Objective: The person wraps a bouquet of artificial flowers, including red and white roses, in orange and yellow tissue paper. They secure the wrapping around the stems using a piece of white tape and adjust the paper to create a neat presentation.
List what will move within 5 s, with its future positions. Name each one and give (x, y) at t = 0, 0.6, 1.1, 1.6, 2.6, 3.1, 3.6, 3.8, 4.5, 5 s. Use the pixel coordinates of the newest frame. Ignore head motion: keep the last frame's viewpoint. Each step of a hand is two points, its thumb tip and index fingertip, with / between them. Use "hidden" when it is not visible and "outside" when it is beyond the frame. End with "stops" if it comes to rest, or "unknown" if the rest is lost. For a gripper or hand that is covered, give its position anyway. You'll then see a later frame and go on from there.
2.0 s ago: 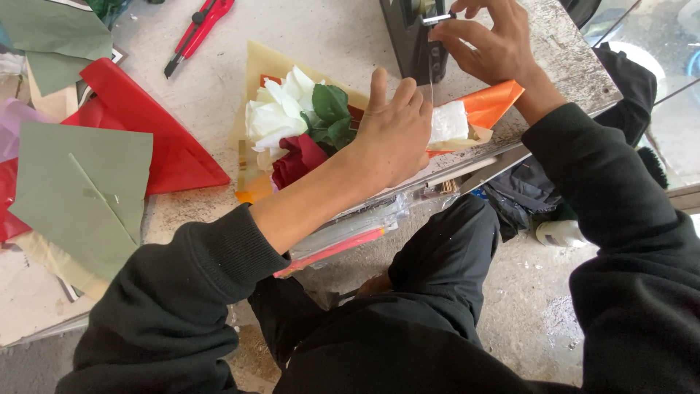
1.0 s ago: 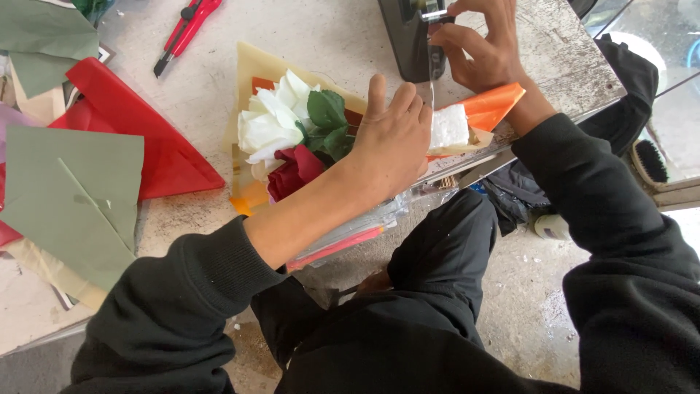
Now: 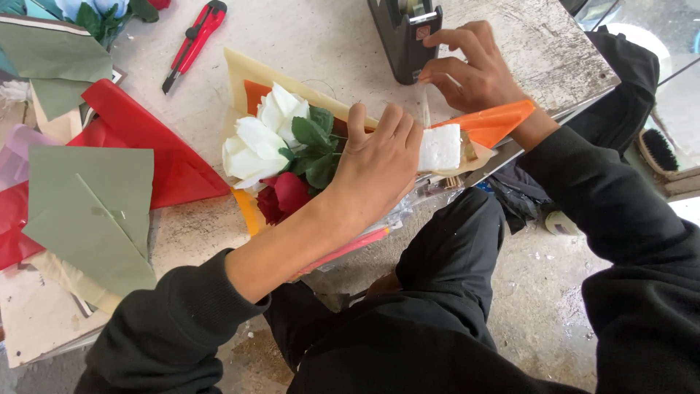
artificial rose bouquet wrapped in orange and yellow paper: (326, 148) (281, 117) (237, 101) (241, 102) (250, 95) (264, 104) (302, 118) (302, 110) (317, 86) (315, 64)
left hand: (404, 160)/(402, 143) (400, 156)/(380, 97) (371, 127)/(329, 101) (370, 125)/(311, 113) (363, 113)/(337, 88) (370, 116)/(374, 83) (390, 172)/(403, 169) (392, 161)/(441, 134) (155, 173)/(130, 141) (108, 218)/(156, 160)
right hand: (419, 74)/(426, 72) (408, 145)/(410, 109) (390, 142)/(398, 141) (397, 143)/(406, 133) (390, 140)/(389, 154) (458, 207)/(468, 154) (423, 194)/(427, 149) (413, 183)/(422, 186) (390, 159)/(430, 143) (365, 179)/(397, 149)

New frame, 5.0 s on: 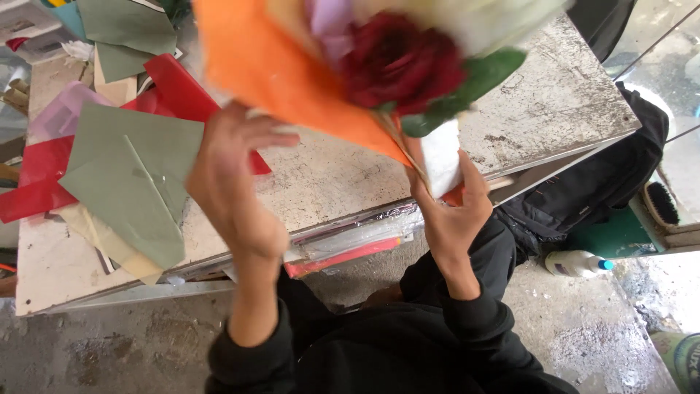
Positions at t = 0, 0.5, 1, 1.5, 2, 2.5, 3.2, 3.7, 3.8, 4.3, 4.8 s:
artificial rose bouquet wrapped in orange and yellow paper: (388, 66) (384, 71) (364, 70) (377, 87) (363, 107) (349, 113) (353, 124) (362, 124) (365, 125) (375, 127) (372, 136)
left hand: (244, 146)/(267, 114) (417, 194)/(361, 150) (336, 177)/(275, 142) (337, 199)/(276, 169) (333, 232)/(272, 204) (336, 242)/(276, 212) (342, 241)/(283, 214) (348, 241)/(292, 212) (349, 241)/(293, 213) (355, 242)/(300, 217) (351, 249)/(296, 221)
right hand: (413, 175)/(447, 152) (371, 201)/(380, 171) (561, 138)/(604, 94) (529, 17)/(568, 14) (497, 85)/(492, 91) (476, 91)/(476, 106) (452, 109)/(462, 93) (455, 114)/(462, 81) (460, 113)/(465, 79) (483, 108)/(493, 80) (517, 60)/(523, 69)

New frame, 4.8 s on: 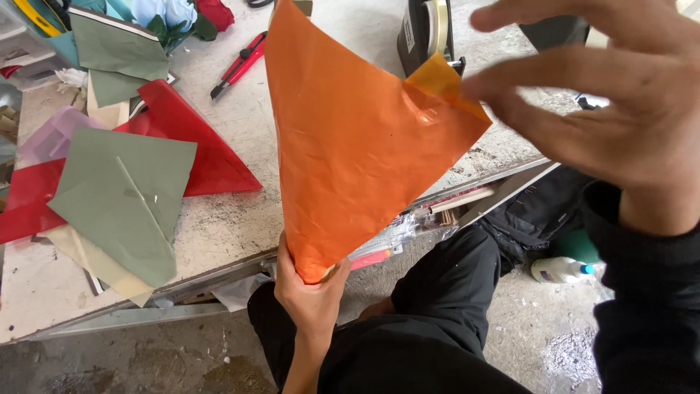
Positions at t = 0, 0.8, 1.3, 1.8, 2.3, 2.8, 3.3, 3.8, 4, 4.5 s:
artificial rose bouquet wrapped in orange and yellow paper: (355, 148) (356, 157) (352, 155) (362, 168) (356, 163) (374, 156) (351, 143) (344, 141) (344, 137) (351, 150)
left hand: (341, 256)/(286, 230) (343, 258)/(291, 230) (341, 260)/(289, 230) (358, 286)/(354, 242) (355, 268)/(341, 269) (286, 223)/(287, 208) (180, 112)/(189, 180) (165, 103)/(168, 116) (174, 106)/(175, 153) (138, 183)/(145, 142)
right hand: (471, 74)/(476, 81) (451, 142)/(443, 123) (483, 59)/(490, 52) (628, 216)/(652, 161) (351, 282)/(380, 264) (363, 258)/(370, 241) (356, 251)/(363, 232) (348, 248)/(364, 212) (349, 249)/(371, 201) (348, 253)/(365, 210)

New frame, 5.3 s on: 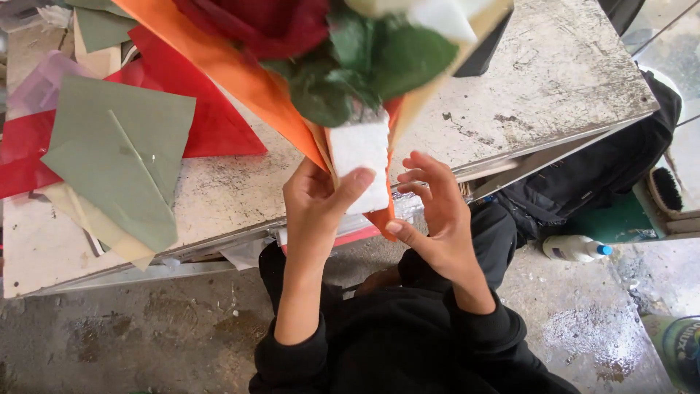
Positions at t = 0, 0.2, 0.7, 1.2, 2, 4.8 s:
artificial rose bouquet wrapped in orange and yellow paper: (334, 71) (326, 59) (319, 62) (362, 119) (331, 150) (404, 150)
left hand: (372, 179)/(354, 149) (364, 168)/(346, 143) (361, 164)/(343, 147) (391, 233)/(376, 222) (373, 247)/(367, 242) (402, 261)/(394, 232)
right hand: (381, 222)/(410, 153) (370, 227)/(381, 188) (374, 223)/(382, 197) (542, 164)/(542, 140) (497, 72)/(557, 43) unknown

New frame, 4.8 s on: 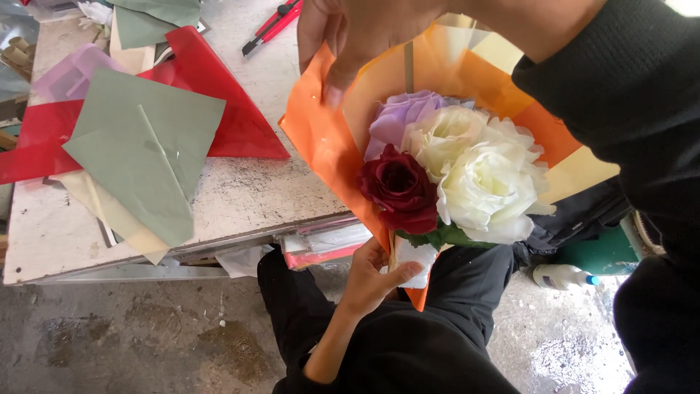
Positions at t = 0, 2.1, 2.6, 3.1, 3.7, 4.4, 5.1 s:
artificial rose bouquet wrapped in orange and yellow paper: (427, 164) (423, 168) (404, 160) (364, 147) (371, 141) (414, 85) (474, 106)
left hand: (419, 269)/(410, 241) (420, 270)/(410, 239) (413, 269)/(402, 237) (391, 252)/(382, 235) (392, 251)/(380, 236) (413, 193)/(372, 184) (401, 244)/(359, 168)

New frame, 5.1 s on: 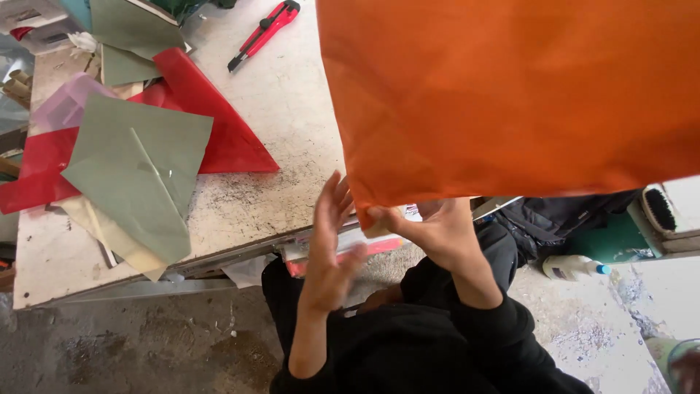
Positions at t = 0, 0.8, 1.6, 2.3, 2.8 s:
artificial rose bouquet wrapped in orange and yellow paper: (448, 104) (397, 111) (336, 129) (362, 145) (361, 150)
left hand: (378, 247)/(337, 174) (378, 252)/(349, 207) (361, 251)/(341, 220) (373, 258)/(353, 233) (368, 262)/(348, 230)
right hand: (373, 219)/(392, 163) (370, 247)/(362, 197) (370, 267)/(349, 183) (476, 108)/(519, 71) (486, 120)/(508, 99)

